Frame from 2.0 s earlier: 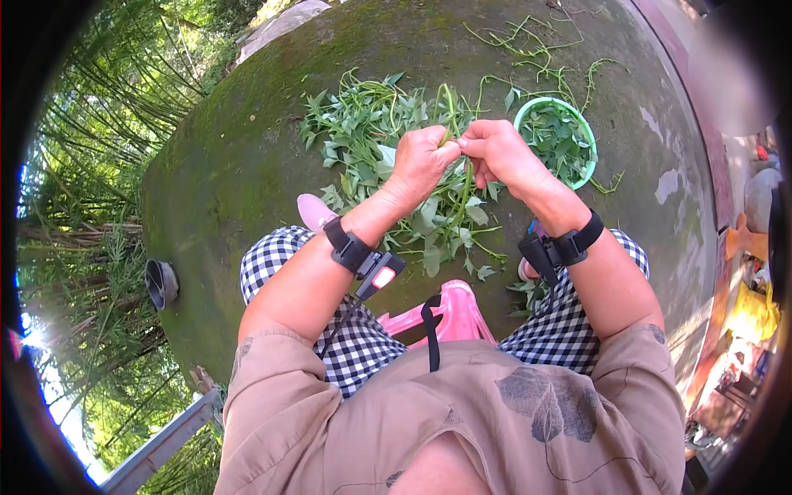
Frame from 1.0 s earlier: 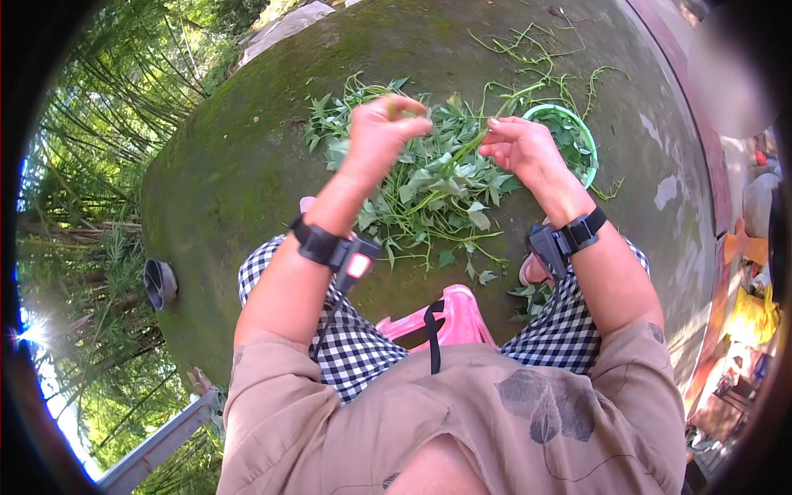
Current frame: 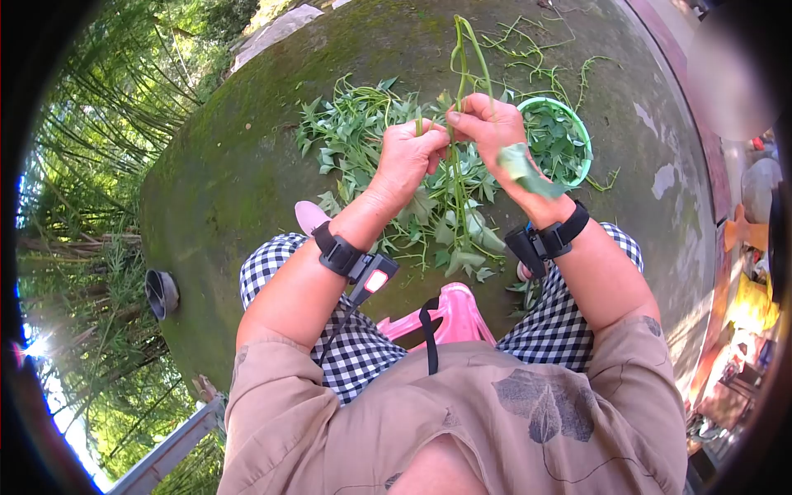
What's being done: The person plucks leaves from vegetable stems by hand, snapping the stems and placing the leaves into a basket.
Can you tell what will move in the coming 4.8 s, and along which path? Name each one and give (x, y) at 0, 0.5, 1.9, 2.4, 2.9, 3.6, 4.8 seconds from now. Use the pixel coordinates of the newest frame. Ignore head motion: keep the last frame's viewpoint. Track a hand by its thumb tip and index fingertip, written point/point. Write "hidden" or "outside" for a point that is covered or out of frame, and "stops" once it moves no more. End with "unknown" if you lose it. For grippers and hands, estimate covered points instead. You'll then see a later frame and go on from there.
long leafy vine stem: (455, 142) (447, 146) (459, 158) (441, 167) (449, 154) (389, 182) (424, 256)
bunch of leafy stalks: (418, 155) (414, 164) (364, 131) (358, 129) (416, 166) (369, 169) (395, 257)
left hand: (446, 133)/(450, 140) (446, 139)/(444, 152) (389, 97)/(392, 91) (380, 107)/(369, 108) (437, 135)/(438, 140) (355, 123)/(378, 126) (410, 211)/(409, 216)
right hand: (451, 117)/(453, 119) (447, 131)/(455, 134) (459, 155)/(471, 157) (446, 175)/(454, 178) (447, 147)/(453, 151) (604, 255)/(590, 249) (492, 278)/(494, 262)

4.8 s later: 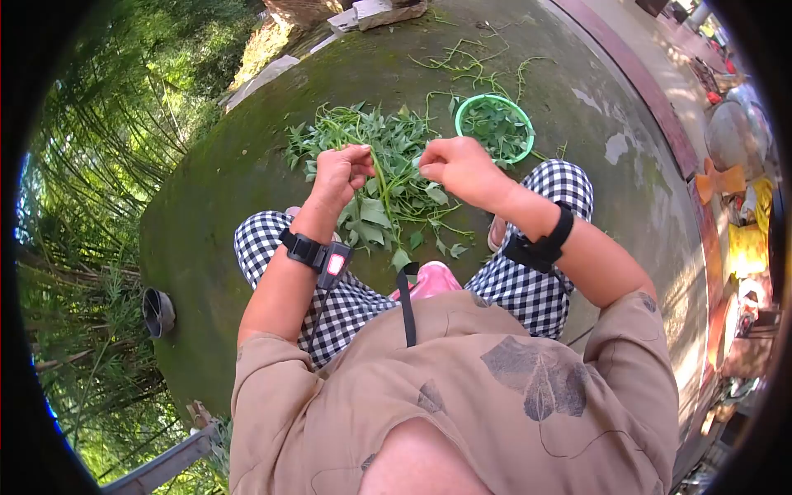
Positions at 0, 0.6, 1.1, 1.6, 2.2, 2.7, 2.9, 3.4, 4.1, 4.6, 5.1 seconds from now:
long leafy vine stem: (381, 183) (402, 158) (413, 161) (435, 145) (432, 160) (417, 146) (416, 147) (411, 152) (426, 127) (407, 142) (404, 148)
bunch of leafy stalks: (359, 186) (383, 163) (384, 151) (373, 147) (375, 145) (393, 159) (391, 156) (391, 167) (346, 150) (382, 159) (384, 164)
left hand: (366, 148)/(365, 152) (401, 138)/(402, 145) (405, 152)/(405, 151) (391, 139)/(391, 142) (394, 132)/(396, 136) (415, 152)/(423, 156) (412, 147)/(421, 155) (408, 151)/(411, 161) (331, 125)/(336, 126) (400, 154)/(403, 157) (392, 159)/(385, 162)
right hand: (426, 167)/(427, 162) (407, 141)/(412, 146) (410, 146)/(408, 146) (421, 128)/(411, 125) (422, 141)/(425, 140) (419, 125)/(414, 123) (416, 128)/(410, 128) (416, 147)/(414, 143) (450, 127)/(446, 129) (421, 142)/(418, 139) (416, 161)/(414, 159)

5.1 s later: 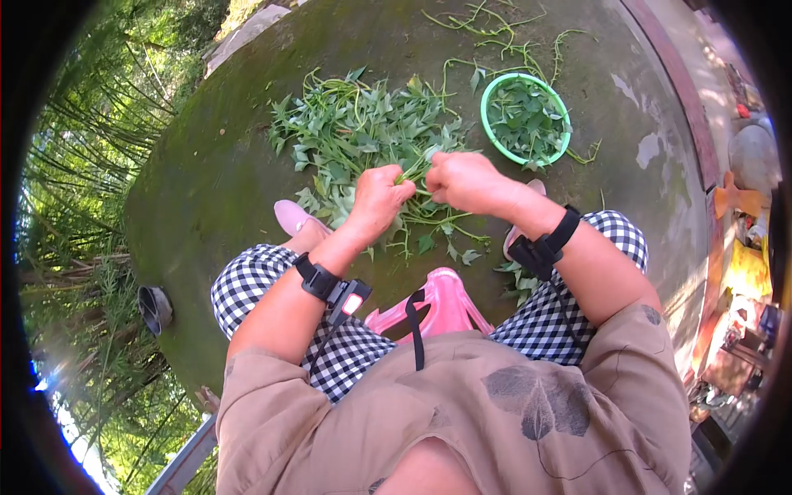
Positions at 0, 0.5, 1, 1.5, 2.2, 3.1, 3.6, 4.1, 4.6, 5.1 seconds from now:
long leafy vine stem: (423, 176) (499, 39) (468, 31) (468, 31) (468, 31) hidden hidden hidden hidden hidden
bunch of leafy stalks: (394, 188) (351, 179) (391, 184) (370, 172) (386, 177) (390, 172) (405, 172) (377, 192) (400, 190) (418, 214)
leafy sprig: hidden hidden hidden (445, 160) (434, 185) (446, 184) (436, 192) (447, 152) (430, 192) (547, 108)
left hand: (405, 183)/(395, 185) (329, 150)/(336, 149) (373, 144)/(384, 146) (381, 154)/(381, 147) (403, 158)/(405, 163) (410, 161)/(414, 156) (422, 166)/(421, 168) (384, 154)/(387, 159) (399, 150)/(404, 155) (437, 216)/(438, 215)
right hand: (439, 193)/(435, 188) (493, 68)/(489, 67) (403, 180)/(402, 176) (436, 145)/(439, 148) (420, 170)/(426, 161) (437, 173)/(438, 165) (428, 177)/(428, 168) (443, 133)/(446, 131) (416, 171)/(416, 163) (555, 98)/(557, 84)

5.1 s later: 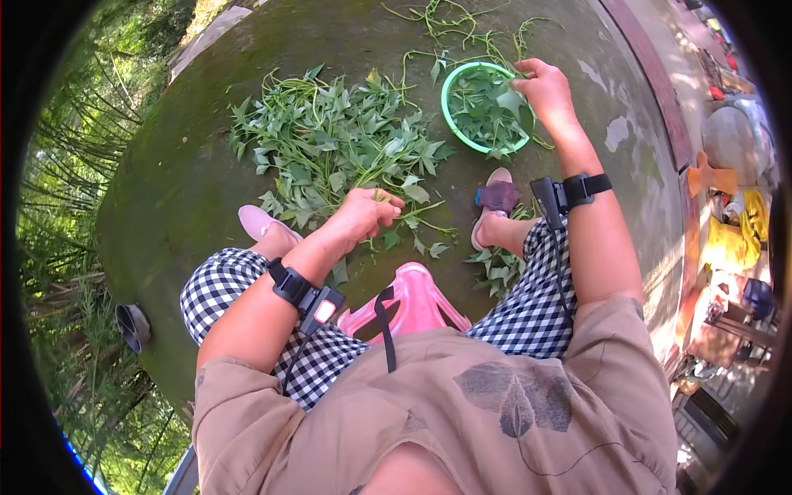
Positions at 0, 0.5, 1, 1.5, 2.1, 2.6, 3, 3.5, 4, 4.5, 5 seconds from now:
bunch of leafy stalks: (377, 210) (380, 232) (370, 195) (322, 176) (364, 180) (361, 181) (351, 182) (302, 177) (359, 174) (365, 180) (366, 180)
leafy sprig: (507, 94) (474, 81) (453, 82) stops
left hand: (397, 211)/(398, 210) (403, 185)/(414, 205) (350, 141)/(376, 145) (331, 156)/(335, 150) (384, 177)/(382, 182) (378, 169)/(379, 174) (358, 156)/(362, 160) (297, 140)/(301, 141) (379, 161)/(383, 161) (388, 169)/(385, 170) (388, 171)/(382, 174)
right hand: (515, 83)/(518, 70) (511, 73)/(514, 73) (371, 193)/(374, 183) (392, 145)/(394, 147) (392, 170)/(395, 162) (396, 165)/(397, 162) (393, 168)/(394, 163) (429, 160)/(431, 152) (408, 161)/(409, 152) (400, 175)/(400, 166) (403, 172)/(400, 164)

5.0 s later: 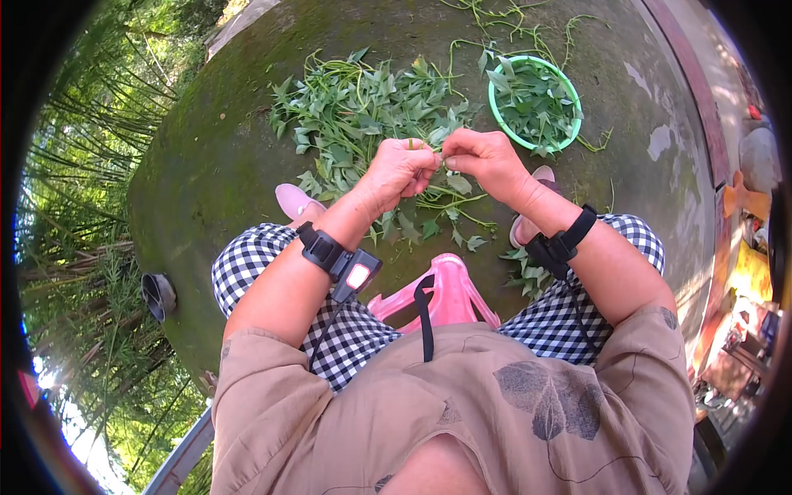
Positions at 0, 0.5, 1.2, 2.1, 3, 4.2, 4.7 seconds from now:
bunch of leafy stalks: (413, 167) (405, 192) (401, 179) stops
left hand: (437, 160)/(430, 163) (415, 149)/(414, 154) (392, 131)/(394, 136) (434, 191)/(436, 184) (426, 159)/(423, 164) stops
right hand: (452, 162)/(449, 154) (545, 81)/(546, 79) (443, 158)/(443, 151) (468, 143)/(466, 134) (446, 162)/(448, 157) (447, 170)/(444, 164) (444, 173)/(440, 168)

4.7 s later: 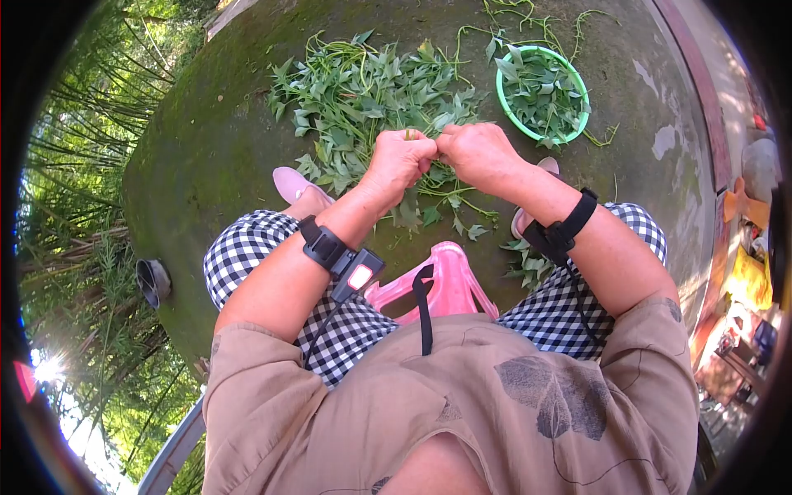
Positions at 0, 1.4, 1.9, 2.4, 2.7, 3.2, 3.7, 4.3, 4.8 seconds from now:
bunch of leafy stalks: (411, 163) (426, 155) (424, 154) (446, 244) (440, 271) (358, 252) (381, 171) (431, 133) (424, 124)
broad green leaf: hidden (458, 182) (460, 131) (474, 243) (461, 258) (529, 264) (524, 258) stops
left hand: (436, 150)/(430, 154) (420, 112)/(425, 91) (407, 123)/(416, 101) (457, 213)/(478, 186) (452, 239)/(472, 219) (383, 202)/(394, 196) (408, 154)/(411, 152) (451, 148)/(449, 148) (440, 128)/(439, 134)
right hand: (452, 159)/(448, 154) (421, 141)/(421, 138) (517, 91)/(511, 91) (478, 220)/(481, 211) (489, 249)/(493, 233) (518, 234)/(521, 228) (464, 203)/(474, 209) (466, 139)/(470, 137) (448, 127)/(452, 121)

